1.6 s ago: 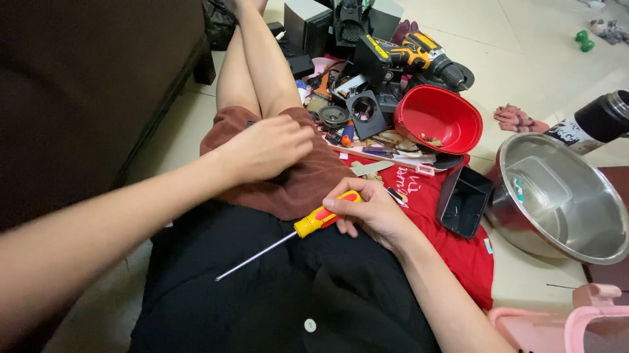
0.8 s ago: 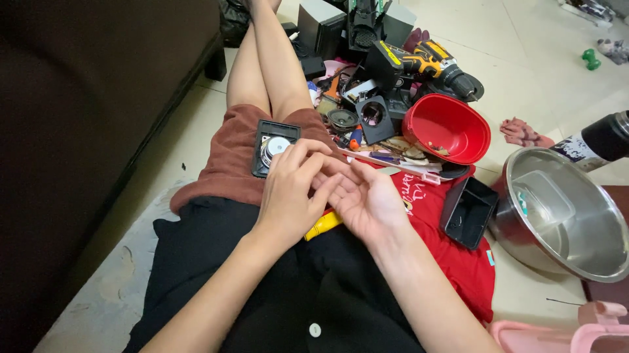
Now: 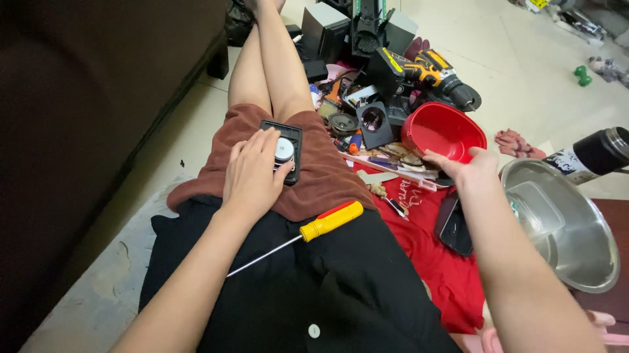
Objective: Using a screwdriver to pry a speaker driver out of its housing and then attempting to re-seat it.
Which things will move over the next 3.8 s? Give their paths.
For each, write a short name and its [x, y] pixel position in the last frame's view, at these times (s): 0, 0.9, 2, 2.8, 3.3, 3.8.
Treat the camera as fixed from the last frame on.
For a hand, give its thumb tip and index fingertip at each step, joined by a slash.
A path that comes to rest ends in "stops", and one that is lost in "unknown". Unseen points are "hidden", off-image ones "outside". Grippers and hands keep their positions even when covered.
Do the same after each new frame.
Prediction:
small round metal speaker driver: [282, 152] [271, 144] hidden [298, 177] [298, 174] [301, 171]
black plastic speaker housing plate: [282, 152] [256, 167] stops
brown towel: [287, 181] [287, 181] [269, 146] [258, 150] stops
left hand: [289, 163]/[278, 134] [245, 130]/[286, 132] [294, 149]/[316, 168] [287, 148]/[306, 166] [287, 145]/[310, 166] [285, 143]/[312, 166]
right hand: [475, 152]/[461, 156] [336, 180]/[335, 176] [285, 152]/[274, 140] [282, 154]/[282, 134] [294, 156]/[287, 140] [301, 146]/[297, 137]

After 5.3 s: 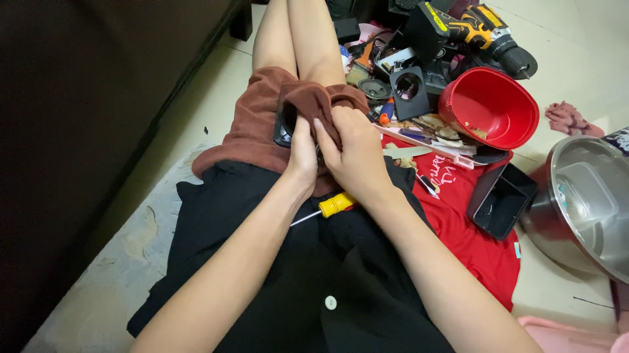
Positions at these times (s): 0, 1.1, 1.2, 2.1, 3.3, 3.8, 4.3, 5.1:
brown towel: [300, 113] [309, 113] [319, 110] [305, 127] [309, 124] stops
left hand: [310, 100]/[323, 107] [303, 96]/[336, 124] [300, 98]/[343, 143] [314, 98]/[338, 109] [316, 106]/[337, 118] [316, 106]/[336, 121] [318, 97]/[332, 119] [287, 102]/[320, 114]
right hand: [311, 120]/[327, 131] [336, 101]/[333, 113] [360, 98]/[356, 109] [324, 113]/[343, 128] [324, 112]/[343, 131] [333, 107]/[348, 133] [344, 120]/[339, 146] [313, 145]/[313, 128]

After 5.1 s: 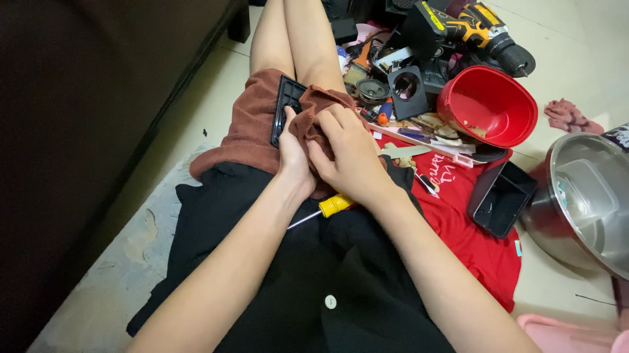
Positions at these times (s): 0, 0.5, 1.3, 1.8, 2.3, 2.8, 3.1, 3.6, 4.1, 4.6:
small round metal speaker driver: hidden hidden [320, 151] [322, 135] [317, 138] [313, 140] [311, 141] [319, 132] hidden hidden
brown towel: [307, 126] [310, 124] [321, 122] [342, 116] [309, 125] [306, 124] [310, 120] [335, 113] [308, 118] [311, 117]
left hand: [283, 101]/[316, 113] [291, 100]/[323, 116] [313, 102]/[333, 121] [307, 109]/[346, 126] [301, 115]/[316, 121] [295, 115]/[314, 122] [295, 112]/[317, 120] [301, 108]/[323, 119] [310, 114]/[321, 116] [317, 121]/[332, 124]
right hand: [309, 144]/[309, 128] [315, 135]/[320, 121] [332, 119]/[338, 113] [412, 89]/[397, 92] [305, 141]/[315, 113] [308, 136]/[324, 121] [314, 127]/[332, 118] [358, 106]/[359, 92] [311, 121]/[319, 121] [316, 120]/[327, 124]

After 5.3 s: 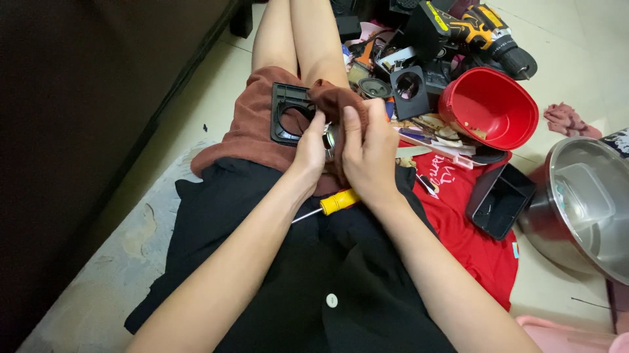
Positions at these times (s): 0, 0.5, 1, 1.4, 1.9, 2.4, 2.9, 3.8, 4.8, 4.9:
yellow and red screwdriver: [324, 206] [324, 206] [324, 206] [324, 206] [324, 206] [324, 206] [324, 206] [324, 206] [332, 205] [378, 178]
small round metal speaker driver: [329, 140] [322, 138] [334, 138] [333, 135] [338, 135] [421, 127] [422, 119] [416, 122] stops
brown towel: [324, 110] [325, 115] [328, 114] [346, 122] [308, 133] stops
left hand: [320, 107]/[336, 118] [307, 102]/[327, 116] [318, 105]/[339, 122] [313, 106]/[358, 131] [313, 106]/[335, 121] [322, 108]/[361, 142] [335, 115]/[357, 141] [375, 157]/[364, 148] [361, 163]/[352, 160] [356, 162]/[349, 162]
right hand: [349, 108]/[347, 114] [333, 111]/[333, 115] [356, 113]/[358, 115] [447, 121]/[448, 120] [317, 128]/[337, 125] [451, 102]/[419, 128] [454, 99]/[440, 120] [419, 177]/[419, 175] [373, 210]/[363, 186] [417, 189]/[408, 164]

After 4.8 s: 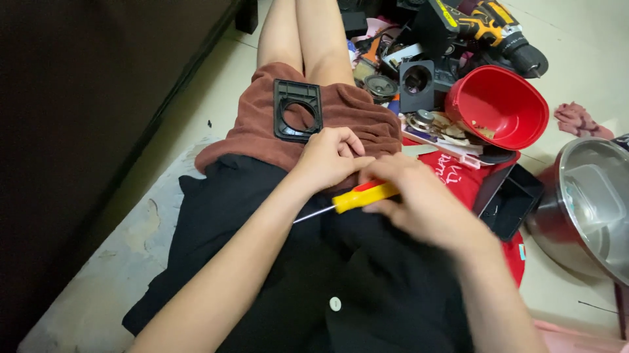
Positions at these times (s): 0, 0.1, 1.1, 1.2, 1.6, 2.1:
yellow and red screwdriver: [337, 204] [384, 177] [424, 172] stops
brown towel: [310, 132] [310, 132] [310, 132] [310, 132] [335, 126] [326, 164]
left hand: [366, 162]/[357, 159] [361, 161]/[354, 160] [399, 191]/[383, 186] [347, 157]/[331, 148] [267, 147]/[266, 138] [256, 148]/[240, 159]
right hand: [379, 210]/[369, 185] [425, 188]/[416, 163] [417, 148]/[418, 131] [405, 200]/[402, 152] [421, 151]/[416, 138] [458, 183]/[444, 176]

